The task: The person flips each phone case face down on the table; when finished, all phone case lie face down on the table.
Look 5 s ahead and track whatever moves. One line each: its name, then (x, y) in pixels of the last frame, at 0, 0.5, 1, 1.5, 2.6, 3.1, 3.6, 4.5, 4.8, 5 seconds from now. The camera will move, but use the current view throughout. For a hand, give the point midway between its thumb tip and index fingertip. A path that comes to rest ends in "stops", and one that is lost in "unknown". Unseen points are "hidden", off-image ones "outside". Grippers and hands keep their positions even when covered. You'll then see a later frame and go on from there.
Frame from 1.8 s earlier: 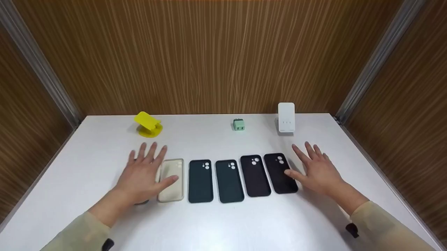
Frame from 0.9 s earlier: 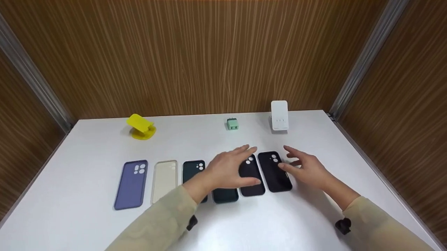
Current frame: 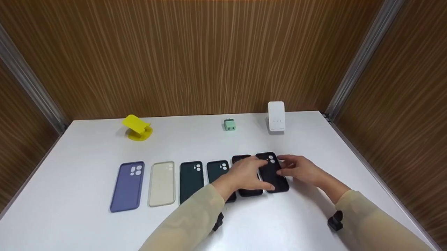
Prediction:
left hand: (275, 172) (271, 177) (271, 178) (270, 177) (284, 172) (284, 170) (282, 167) (279, 166) (277, 163) (275, 162)

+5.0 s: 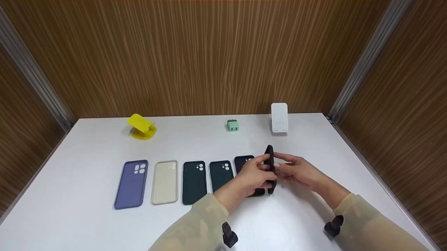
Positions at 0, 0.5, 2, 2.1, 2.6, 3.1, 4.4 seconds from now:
right hand: (278, 158) (276, 157) (284, 156) (285, 155) (287, 155) (287, 157) (287, 161)

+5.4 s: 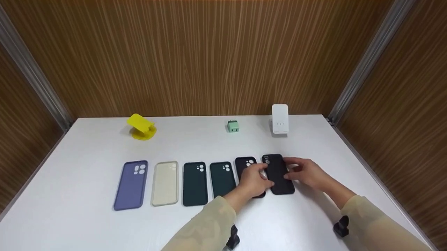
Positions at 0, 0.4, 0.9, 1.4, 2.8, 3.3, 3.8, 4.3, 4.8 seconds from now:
left hand: (273, 173) (274, 172) (276, 169) (252, 168) (248, 179) stops
right hand: (287, 166) (287, 166) (288, 164) (278, 162) (263, 173) (262, 173) (262, 172) (264, 167) (264, 168)

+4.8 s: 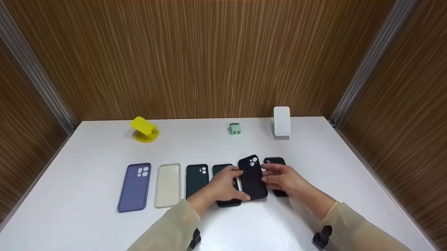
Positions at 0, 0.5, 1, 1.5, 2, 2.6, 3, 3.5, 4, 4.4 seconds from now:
left hand: (250, 182) (250, 176) (262, 179) (261, 179) (258, 175) (257, 173) (256, 171) (254, 170) (254, 167) (249, 165)
right hand: (266, 170) (266, 170) (267, 169) (265, 167) (262, 166) (257, 164) (255, 164) (254, 165) (256, 163) (257, 162)

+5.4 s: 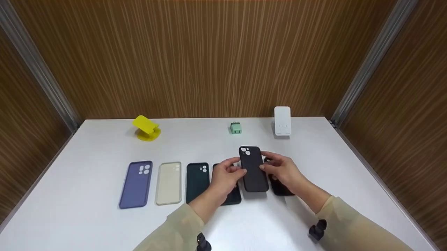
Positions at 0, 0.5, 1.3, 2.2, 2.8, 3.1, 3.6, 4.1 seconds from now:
black phone case with diagonal camera holes: (254, 169) (256, 173) (255, 175) stops
left hand: (247, 162) (249, 166) (248, 168) (249, 171) (250, 172) (251, 172) (250, 171) (241, 168)
right hand: (264, 158) (266, 161) (266, 165) (266, 166) (264, 168) stops

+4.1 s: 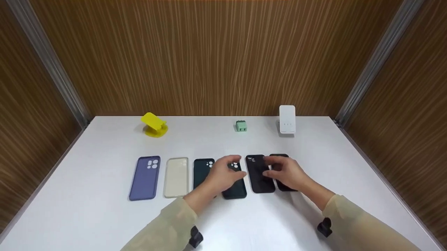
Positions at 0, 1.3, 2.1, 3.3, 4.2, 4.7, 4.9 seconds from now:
left hand: (247, 163) (231, 180) (230, 181) (230, 181) (230, 181) (235, 179) (237, 178)
right hand: (267, 164) (246, 174) (245, 175) (246, 168) stops

